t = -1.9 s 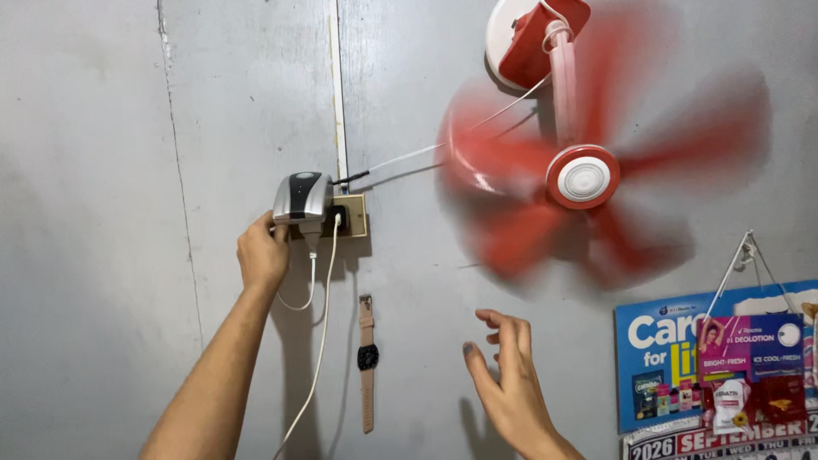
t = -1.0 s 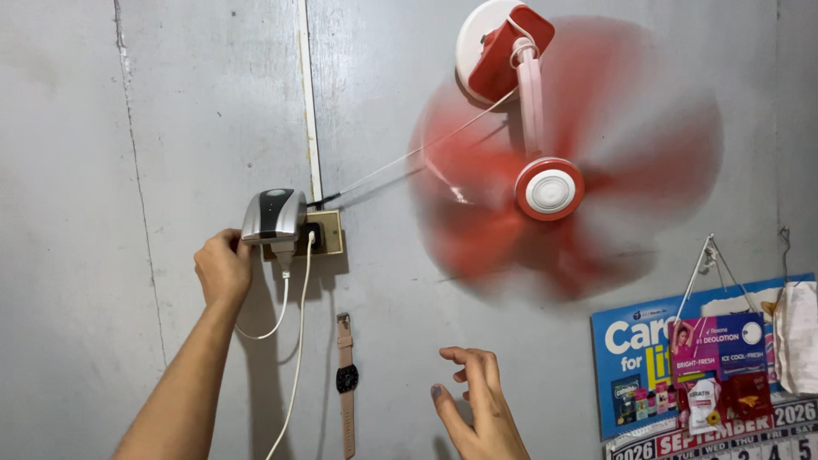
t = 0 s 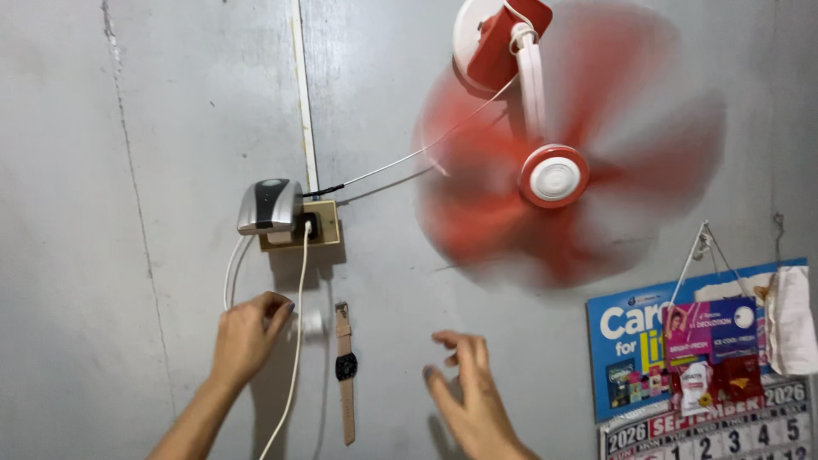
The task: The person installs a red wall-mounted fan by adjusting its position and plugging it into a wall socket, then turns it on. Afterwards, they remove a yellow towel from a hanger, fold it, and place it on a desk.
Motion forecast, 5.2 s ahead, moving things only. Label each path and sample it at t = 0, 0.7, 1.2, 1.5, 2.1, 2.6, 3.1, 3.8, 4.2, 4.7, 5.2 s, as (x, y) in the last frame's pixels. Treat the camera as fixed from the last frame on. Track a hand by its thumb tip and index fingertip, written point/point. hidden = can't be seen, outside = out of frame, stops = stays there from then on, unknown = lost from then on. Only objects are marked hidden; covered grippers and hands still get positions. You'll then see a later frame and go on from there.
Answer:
red five-blade fan: (553, 176) (553, 176) (551, 174) (551, 175) (554, 172) (550, 167) (555, 156) (553, 160) (561, 163) (549, 165) (553, 164)
white power cord with plug: (307, 325) (285, 306) (285, 306) (285, 306) (285, 306) (285, 306) (285, 306) (285, 306) (285, 306) (285, 306) (401, 113)
left hand: (287, 303)/(283, 302) (418, 262)/(424, 237) (466, 245)/(476, 213) (465, 246)/(472, 217) (453, 249)/(462, 224) (449, 254)/(457, 230) (450, 261)/(459, 238) (278, 290)/(275, 274) (335, 237)/(334, 211) (468, 93)/(467, 84) (507, 65)/(510, 72)
right hand: (430, 372)/(437, 337) (546, 241)/(575, 185) (532, 224)/(544, 151) (528, 216)/(559, 138) (527, 204)/(559, 130) (529, 205)/(553, 125) (537, 193)/(559, 111) (500, 212)/(516, 153) (493, 162)/(503, 132) (521, 111)/(603, 27) (553, 96)/(611, 68)

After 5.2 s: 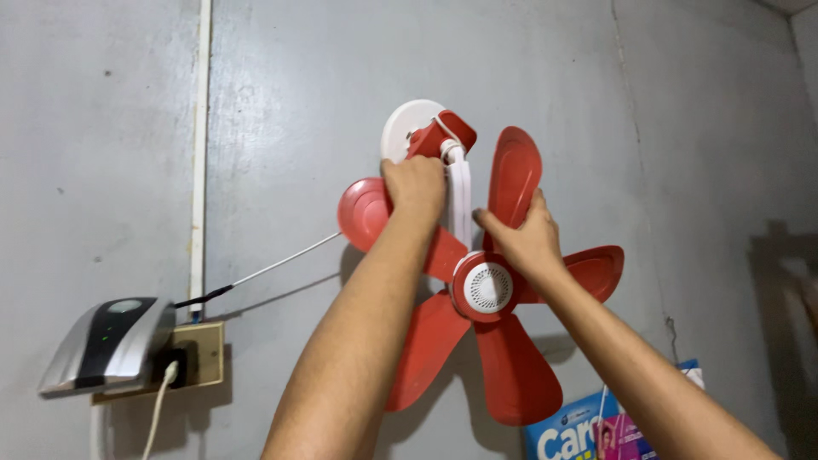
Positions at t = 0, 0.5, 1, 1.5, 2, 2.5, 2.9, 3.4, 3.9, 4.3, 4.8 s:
white power cord with plug: (288, 259) (306, 243) (297, 195) (361, 74) (373, 89) (384, 90) (257, 213) (326, 171) (223, 255) stops
left hand: (427, 176)/(430, 183) (432, 169)/(432, 169) (351, 137)/(348, 129) (337, 80)/(341, 79) (322, 103)/(323, 100) (328, 125)/(348, 110) (352, 147)/(360, 140) (275, 184)/(304, 180) (88, 273)/(113, 235) outside outside
right hand: (481, 215)/(532, 188) (467, 222)/(530, 189) (464, 224)/(531, 188) (447, 176)/(440, 165) (474, 120)/(474, 103) (464, 110)/(463, 96) (469, 127)/(468, 126) (496, 60)/(488, 34) (455, 331)/(433, 285) outside outside

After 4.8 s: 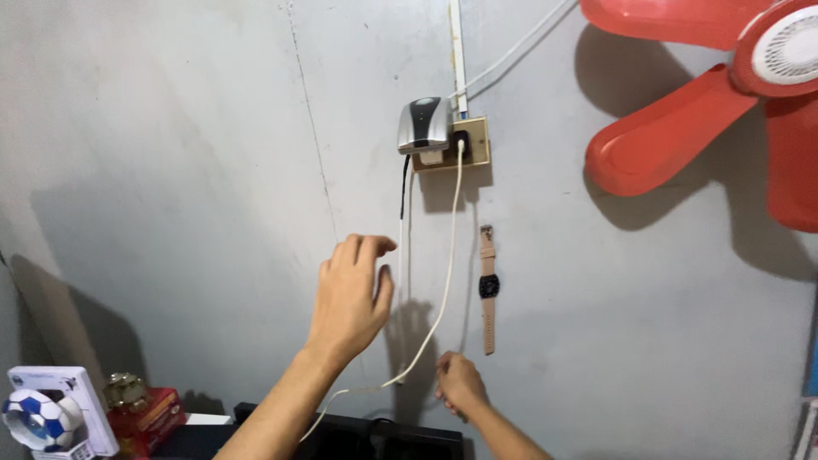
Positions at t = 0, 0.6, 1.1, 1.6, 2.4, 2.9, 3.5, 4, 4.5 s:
white power cord with plug: (401, 345) (420, 354) (451, 215) (425, 187) stops
left hand: (383, 272)/(387, 248) (370, 277)/(372, 269) (357, 273)/(365, 261) (343, 276)/(349, 265) (334, 288)/(338, 273) (410, 360)/(414, 324) outside outside outside
right hand: (440, 370)/(438, 367) (420, 365)/(422, 357) (449, 223)/(458, 213) (419, 195)/(429, 197) (450, 202)/(452, 206) (510, 344)/(503, 344) outside outside outside

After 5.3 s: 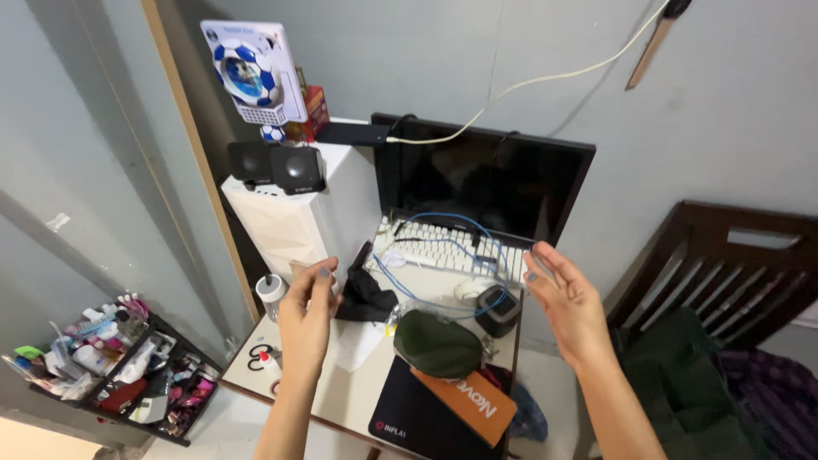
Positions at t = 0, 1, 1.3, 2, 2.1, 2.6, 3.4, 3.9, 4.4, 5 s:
clear plastic wrapper: hidden hidden (447, 269) (444, 299) (447, 304) (421, 304) (390, 349) (375, 379) (417, 325) (460, 334)
yellow sachet: (390, 328) (390, 328) (423, 288) (408, 294) (409, 292) (425, 276) (454, 272) (426, 278) (426, 278) (431, 314)
left hand: (323, 276)/(334, 266) (410, 364)/(410, 354) (419, 347)/(408, 342) (408, 297)/(403, 300) (409, 298)/(404, 305) (396, 303)/(397, 302) (346, 344)/(335, 343) (329, 362)/(324, 360) (410, 330)/(400, 319) (436, 353)/(434, 333)
right hand: (533, 277)/(538, 247) (452, 315)/(441, 296) (453, 275)/(441, 267) (482, 299)/(481, 287) (478, 299)/(476, 296) (458, 302)/(452, 298) (458, 316)/(466, 305) (447, 325)/(452, 296) (426, 325)/(423, 286) (460, 326)/(443, 316)

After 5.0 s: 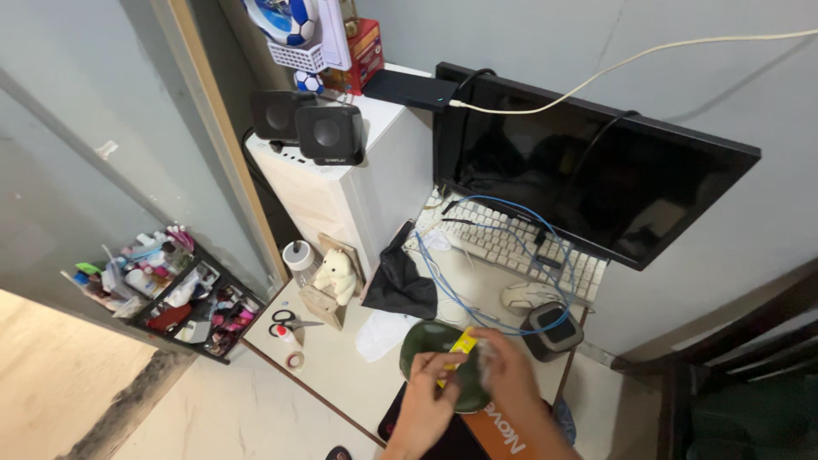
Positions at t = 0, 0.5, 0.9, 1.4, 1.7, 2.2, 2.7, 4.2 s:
clear plastic wrapper: (489, 367) (508, 351) (448, 365) (334, 380) (307, 394) (327, 382) (392, 385) (476, 332)
orange cardboard package: (501, 433) (501, 433) (501, 433) (501, 433) (501, 433) (501, 433) (501, 433) (486, 303)
left hand: (454, 383)/(458, 358) (433, 386)/(440, 366) (416, 385)/(418, 363) (317, 364)/(340, 356) (301, 363)/(310, 359) (333, 354)/(326, 385) (400, 389)/(380, 368) (474, 343)/(468, 333)
right hand: (492, 357)/(474, 338) (496, 343)/(496, 358) (452, 354)/(442, 346) (324, 387)/(324, 373) (323, 374)/(318, 363) (430, 400)/(433, 384) (531, 433)/(535, 414) (499, 380)/(497, 372)

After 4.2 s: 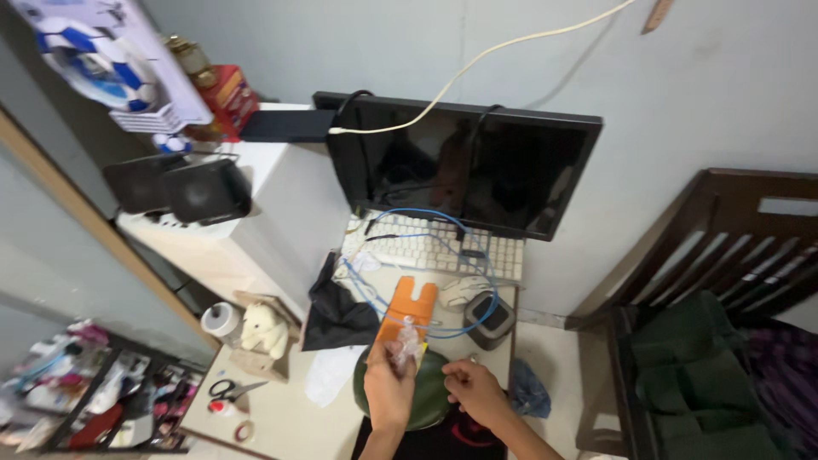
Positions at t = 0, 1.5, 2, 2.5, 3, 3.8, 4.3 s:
orange cardboard package: (406, 314) (422, 359) hidden hidden hidden hidden hidden
left hand: (405, 356)/(397, 348) outside outside outside unknown
right hand: (447, 381)/(445, 373) outside outside unknown

